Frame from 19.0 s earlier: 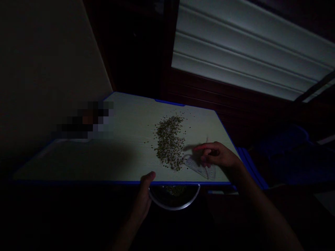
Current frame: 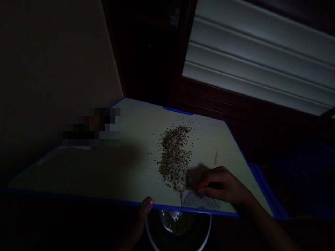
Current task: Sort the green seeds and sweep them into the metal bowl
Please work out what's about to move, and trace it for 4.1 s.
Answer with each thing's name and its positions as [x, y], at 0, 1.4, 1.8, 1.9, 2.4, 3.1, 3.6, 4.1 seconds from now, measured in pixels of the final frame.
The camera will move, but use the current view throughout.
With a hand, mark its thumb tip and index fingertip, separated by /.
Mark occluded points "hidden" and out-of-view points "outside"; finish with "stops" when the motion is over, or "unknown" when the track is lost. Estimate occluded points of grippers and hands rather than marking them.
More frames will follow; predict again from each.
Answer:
clear plastic protractor: [200, 200] [204, 153] [224, 140] [230, 139] [233, 139] [208, 185] [205, 186] [205, 189]
metal bowl: [179, 227] hidden hidden hidden [168, 217] [169, 214] [170, 220] [171, 222]
right hand: [199, 195]/[197, 194] [213, 155]/[211, 151] [231, 144]/[229, 138] [237, 142]/[238, 136] [239, 143]/[237, 138] [211, 181]/[205, 178] [215, 187]/[208, 183] [214, 193]/[210, 188]

